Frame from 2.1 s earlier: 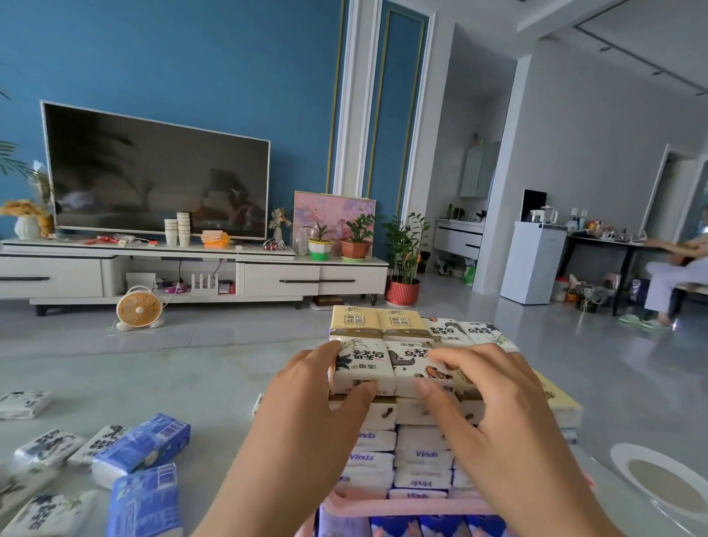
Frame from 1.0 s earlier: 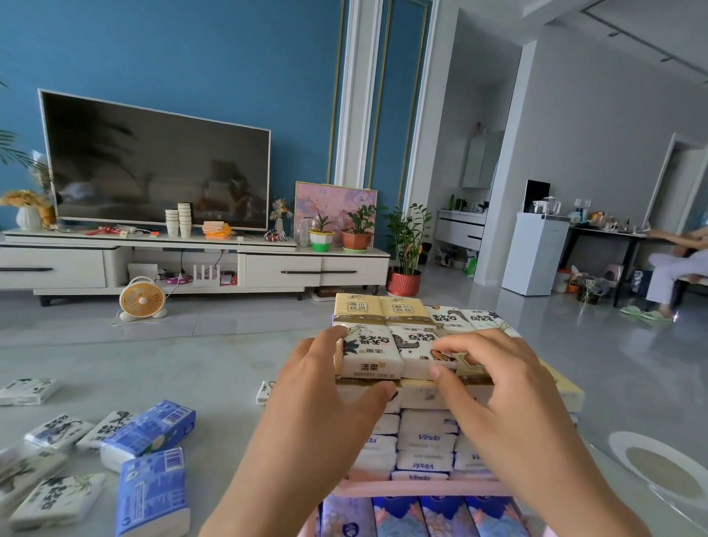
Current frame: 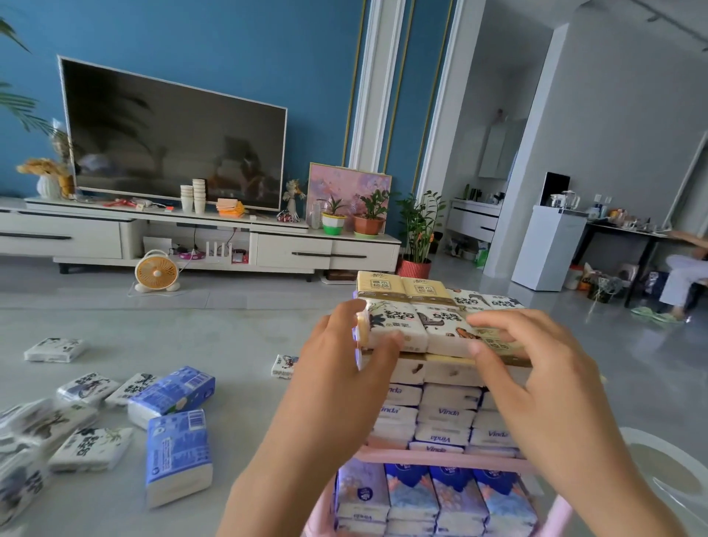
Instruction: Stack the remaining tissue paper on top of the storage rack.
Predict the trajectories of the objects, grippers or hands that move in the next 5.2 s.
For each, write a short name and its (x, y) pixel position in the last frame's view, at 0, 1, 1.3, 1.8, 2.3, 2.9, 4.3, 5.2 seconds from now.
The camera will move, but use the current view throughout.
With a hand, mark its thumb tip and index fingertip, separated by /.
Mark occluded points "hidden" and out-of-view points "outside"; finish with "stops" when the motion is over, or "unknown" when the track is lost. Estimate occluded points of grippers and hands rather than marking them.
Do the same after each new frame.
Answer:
white tissue pack with green plant print: hidden outside outside (413, 421) (513, 337) hidden (499, 336) (499, 336)
white tissue pack with vase print: hidden hidden hidden (139, 403) (430, 293) (548, 321) (547, 341) (547, 340)
left hand: (398, 320)/(400, 312) outside outside unknown
right hand: (466, 341)/(455, 312) outside outside outside/(404, 397) (525, 364)/(523, 308) (626, 361)/(576, 283) (570, 283)/(535, 269) (546, 290)/(514, 286)

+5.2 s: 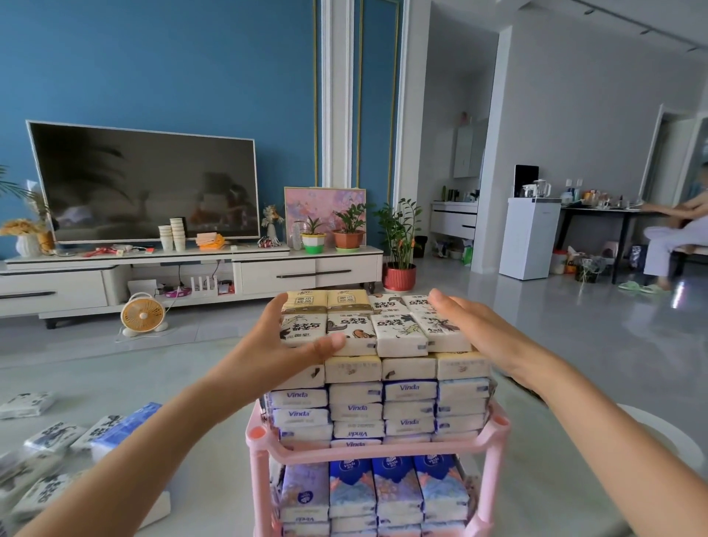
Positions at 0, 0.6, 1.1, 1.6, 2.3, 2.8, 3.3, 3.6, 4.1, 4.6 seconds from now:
white tissue pack with brown bird print: outside outside outside outside (358, 249) (301, 292) (305, 292) (306, 294) stops
white tissue pack with blue figure print: hidden outside outside outside (433, 266) (342, 285) (345, 289) (342, 290) hidden hidden
left hand: (350, 345)/(298, 281) outside outside outside (374, 276)/(363, 237) (313, 303)/(316, 272) (317, 301)/(322, 269) (318, 303)/(322, 272) (252, 268)/(262, 268) outside
right hand: (429, 287)/(419, 286) (40, 512)/(31, 521) outside outside (421, 283)/(429, 258) (323, 281)/(333, 269) (337, 304)/(324, 268) (335, 306)/(325, 270) (296, 261)/(291, 242) outside

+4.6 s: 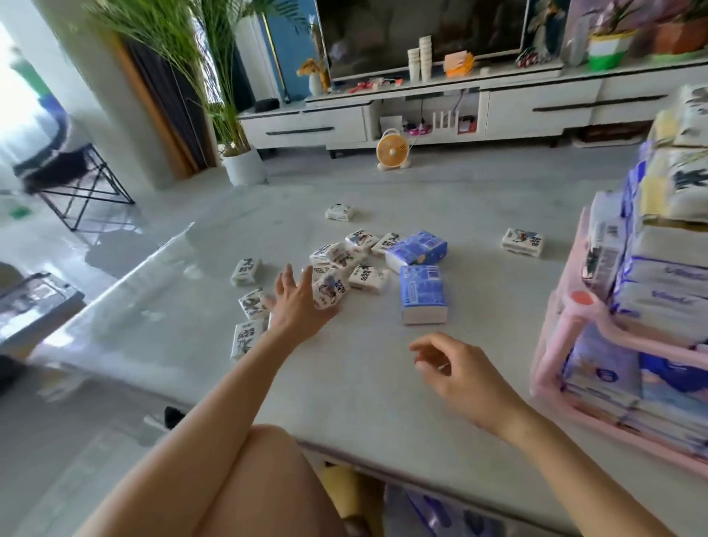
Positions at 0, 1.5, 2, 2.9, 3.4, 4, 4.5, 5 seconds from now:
white tissue pack with blue figure print: (329, 288) outside outside outside stops

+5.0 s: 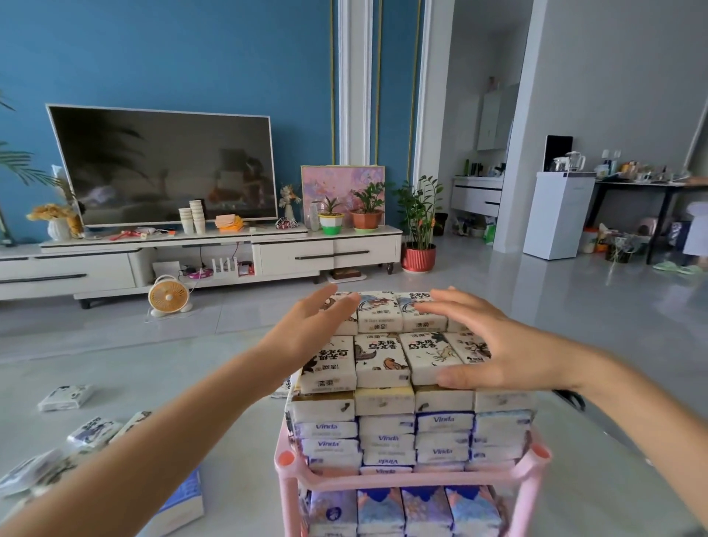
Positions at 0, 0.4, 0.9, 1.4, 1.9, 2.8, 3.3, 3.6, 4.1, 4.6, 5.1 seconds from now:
white tissue pack with black lettering: hidden hidden (3, 536) outside outside outside (276, 329) (316, 350) (335, 348) (336, 346) (328, 342)
white tissue pack with green plant print: hidden (87, 494) (87, 494) (95, 504) outside outside (395, 321) (392, 343) (387, 346) stops
left hand: (360, 288)/(344, 274) (244, 323)/(262, 328) (100, 516)/(77, 472) (129, 488)/(58, 480) outside outside (306, 381)/(306, 285) (336, 376)/(339, 305) (331, 367)/(325, 329) (334, 366)/(326, 317) (299, 392)/(299, 352)
right hand: (432, 381)/(407, 297) (329, 427)/(307, 371) outside outside outside outside (366, 355)/(376, 284) (360, 372)/(373, 288) (379, 367)/(374, 335) (382, 362)/(374, 330) (367, 355)/(350, 333)

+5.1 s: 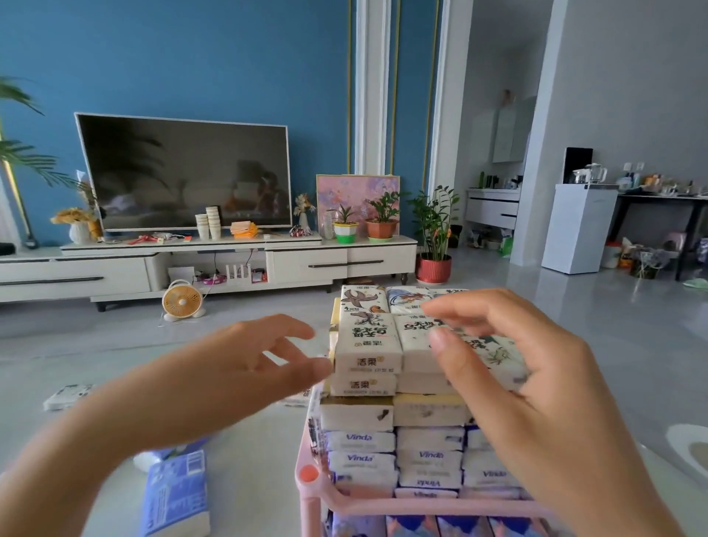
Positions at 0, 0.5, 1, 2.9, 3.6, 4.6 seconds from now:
white tissue pack with black lettering: hidden hidden outside (603, 274) hidden (484, 339)
white tissue pack with vase print: outside outside outside (353, 254) (460, 302) (551, 338)
left hand: (340, 386)/(330, 345) outside outside (406, 377)/(376, 219) (516, 355)/(472, 232) (413, 287)/(345, 259)
right hand: (428, 342)/(403, 316) outside outside (574, 354)/(586, 271) (511, 373)/(497, 259) (532, 332)/(531, 296)

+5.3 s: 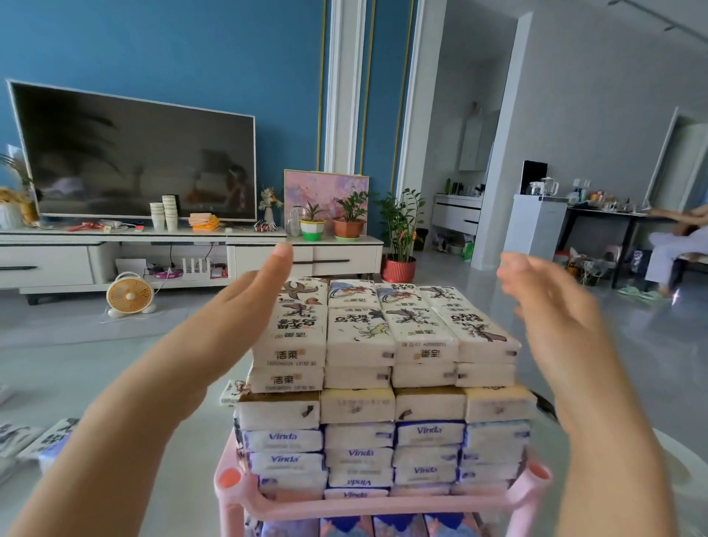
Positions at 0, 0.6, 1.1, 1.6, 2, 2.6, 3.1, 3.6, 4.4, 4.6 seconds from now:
white illustrated tissue pack: hidden hidden hidden hidden outside outside outside (31, 315) (271, 275) (279, 276)
white tissue pack with vase print: hidden hidden hidden outside outside outside outside hidden (311, 284) (312, 283)

